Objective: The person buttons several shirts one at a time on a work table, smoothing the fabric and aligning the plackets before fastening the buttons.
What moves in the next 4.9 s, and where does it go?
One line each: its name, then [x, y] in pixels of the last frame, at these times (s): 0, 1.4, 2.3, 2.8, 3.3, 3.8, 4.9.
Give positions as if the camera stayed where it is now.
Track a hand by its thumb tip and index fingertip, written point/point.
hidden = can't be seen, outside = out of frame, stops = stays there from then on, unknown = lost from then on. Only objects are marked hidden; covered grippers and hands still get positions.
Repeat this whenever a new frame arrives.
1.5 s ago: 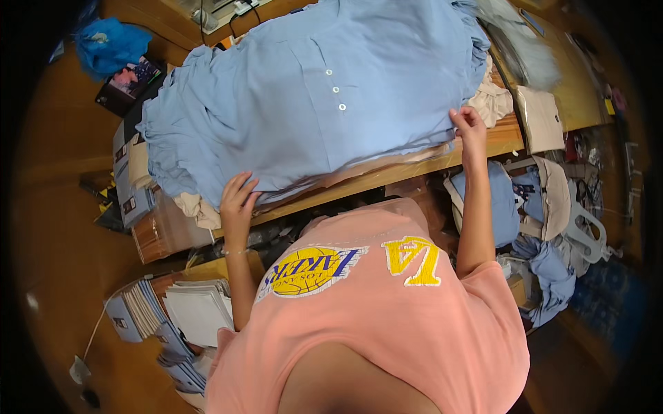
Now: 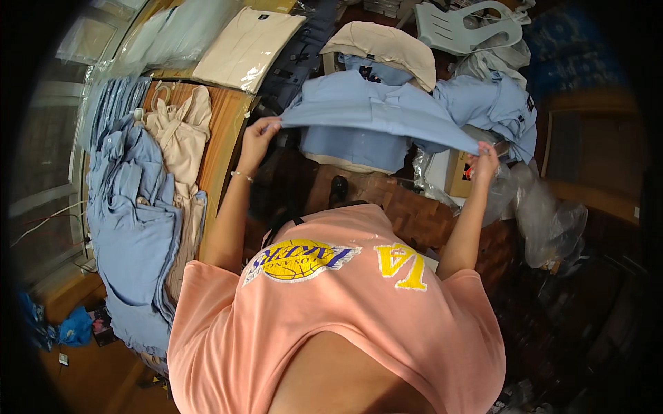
light blue button shirt: [373, 112] [131, 327] stops
light blue button shirt: [133, 236] [134, 297] [142, 291] [138, 302] [139, 300] [104, 288] [117, 294]
left hand: [278, 125]/[281, 123] [168, 336]/[168, 334] [119, 295]/[114, 294] [114, 297]/[107, 293] [105, 293]/[100, 289] [89, 314]/[86, 311] [139, 304]/[132, 303]
right hand: [480, 146]/[479, 142] [166, 214]/[160, 212] [114, 288]/[111, 286] [114, 294]/[108, 287] [130, 289]/[132, 282] [77, 294]/[76, 284] [137, 294]/[133, 292]

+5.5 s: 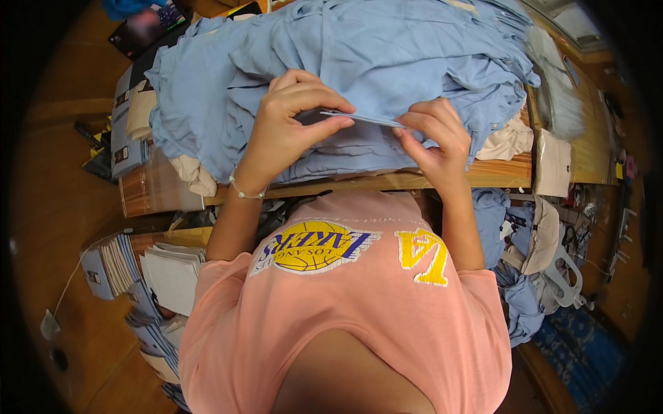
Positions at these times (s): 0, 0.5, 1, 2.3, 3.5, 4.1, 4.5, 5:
light blue button shirt: [373, 75] [368, 74] [366, 73] [354, 72] [378, 102] [430, 138] [497, 287] [506, 268]
left hand: [346, 125]/[345, 111] [333, 120]/[331, 105] [333, 124]/[325, 110] [169, 115]/[169, 106] [270, 168]/[269, 157] [286, 122]/[315, 117] [458, 173]/[459, 183] [543, 198]/[540, 204]
right hand: [398, 131]/[405, 122] [398, 130]/[404, 124] [398, 132]/[402, 124] [555, 95]/[560, 84] [522, 156]/[520, 159] [562, 263]/[569, 247] [516, 376]/[527, 370] [511, 335]/[511, 328]

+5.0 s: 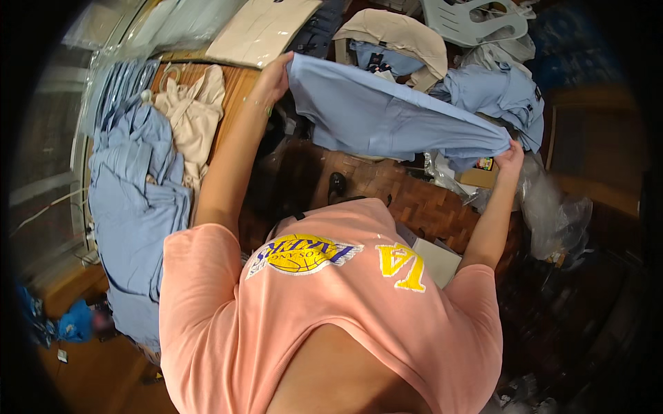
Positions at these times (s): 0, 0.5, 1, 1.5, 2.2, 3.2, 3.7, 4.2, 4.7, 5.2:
light blue button shirt: [394, 116] [402, 44] [170, 256] stops
light blue button shirt: [135, 233] [135, 233] [135, 233] [135, 233] [141, 255] [159, 264] [158, 264] [139, 252] [142, 260] [144, 256]
left hand: [289, 53]/[302, 55] [286, 87]/[290, 92] [280, 169]/[276, 164] [179, 262]/[184, 242] [158, 309]/[158, 305] [121, 277]/[112, 274] [107, 275]/[101, 273] [120, 299]/[117, 294] [134, 298]/[131, 297] [134, 298]/[129, 296]
right hand: [510, 134]/[504, 128] [489, 130]/[490, 128] [424, 153]/[422, 149] [196, 120]/[192, 115] [148, 223]/[145, 220] [122, 266]/[114, 265] [144, 270]/[140, 261] [120, 248]/[111, 245] [138, 276]/[131, 272] [147, 276]/[141, 272]

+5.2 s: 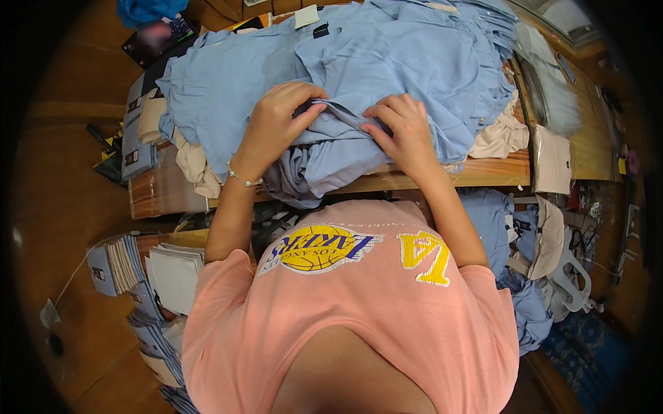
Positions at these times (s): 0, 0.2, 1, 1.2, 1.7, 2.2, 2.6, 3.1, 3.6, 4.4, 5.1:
light blue button shirt: [363, 101] [361, 99] [366, 102] [362, 105] [360, 106] [360, 107] [361, 110] [362, 110] [361, 109] [373, 107] [335, 77]
left hand: [321, 108]/[319, 96] [321, 110]/[319, 99] [328, 125]/[325, 114] [331, 130]/[328, 119] [330, 133]/[327, 120] [328, 130]/[324, 119] [327, 133]/[324, 123] [325, 135]/[326, 122] [327, 131]/[326, 122] [282, 147]/[273, 141] [211, 113]/[208, 124]
right hand: [368, 127]/[372, 116] [386, 116]/[389, 110] [396, 133]/[401, 127] [400, 136]/[403, 130] [398, 138]/[401, 131] [397, 141]/[402, 135] [398, 144]/[401, 137] [399, 143]/[403, 137] [398, 143]/[402, 137] [470, 85]/[476, 80] [500, 88]/[498, 95]

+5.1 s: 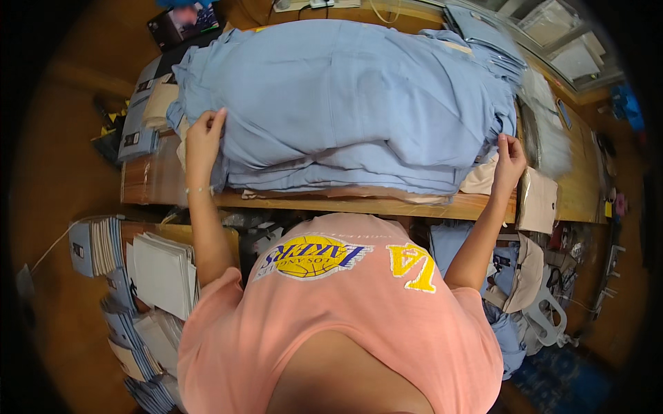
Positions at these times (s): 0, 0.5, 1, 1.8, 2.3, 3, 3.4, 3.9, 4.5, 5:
light blue button shirt: [352, 98] [341, 107] [342, 58] [358, 91] [359, 117] [361, 113] [361, 113] [363, 117] stops
left hand: [227, 108]/[220, 119] [204, 110]/[224, 101] outside [172, 146]/[183, 137] [298, 77]/[297, 71] [357, 54]/[346, 53] stops
right hand: [501, 132]/[498, 138] [511, 146]/[501, 134] [571, 34]/[562, 27] [539, 155]/[534, 154] [431, 83]/[429, 79] [373, 56]/[378, 58] [372, 58]/[384, 58] [376, 59]/[387, 58] [377, 57]/[385, 57] [375, 58]/[378, 56]

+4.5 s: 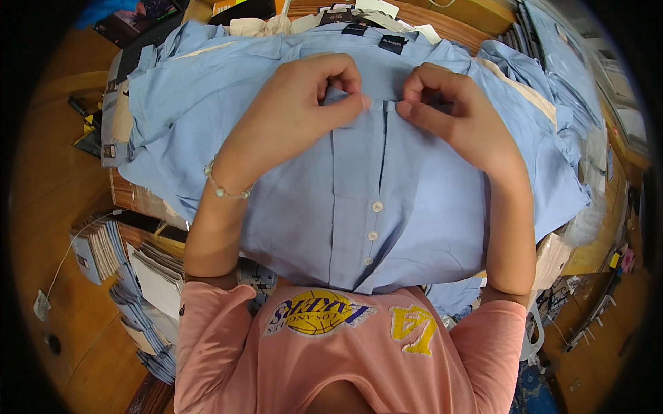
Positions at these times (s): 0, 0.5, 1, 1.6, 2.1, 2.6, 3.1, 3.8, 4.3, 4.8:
light blue button shirt: [365, 191] [364, 190] [365, 194] [357, 182] [355, 188] [355, 214] [341, 237] [351, 195] [393, 389] [460, 335]
left hand: [362, 107]/[344, 98] [368, 102]/[351, 91] [368, 106]/[351, 85] [223, 239]/[196, 226] [356, 261]/[384, 262] [370, 265]/[404, 269] [323, 262]/[337, 259] [214, 241]/[221, 229] [270, 323]/[294, 279] [507, 292]/[503, 294]
right hand: [403, 112]/[418, 108] [398, 111]/[405, 103] [399, 115]/[408, 104] [554, 250]/[552, 247] [352, 288]/[371, 295] [382, 284]/[382, 278] [454, 271]/[453, 264] [502, 273]/[499, 267] outside [450, 386]/[450, 383]

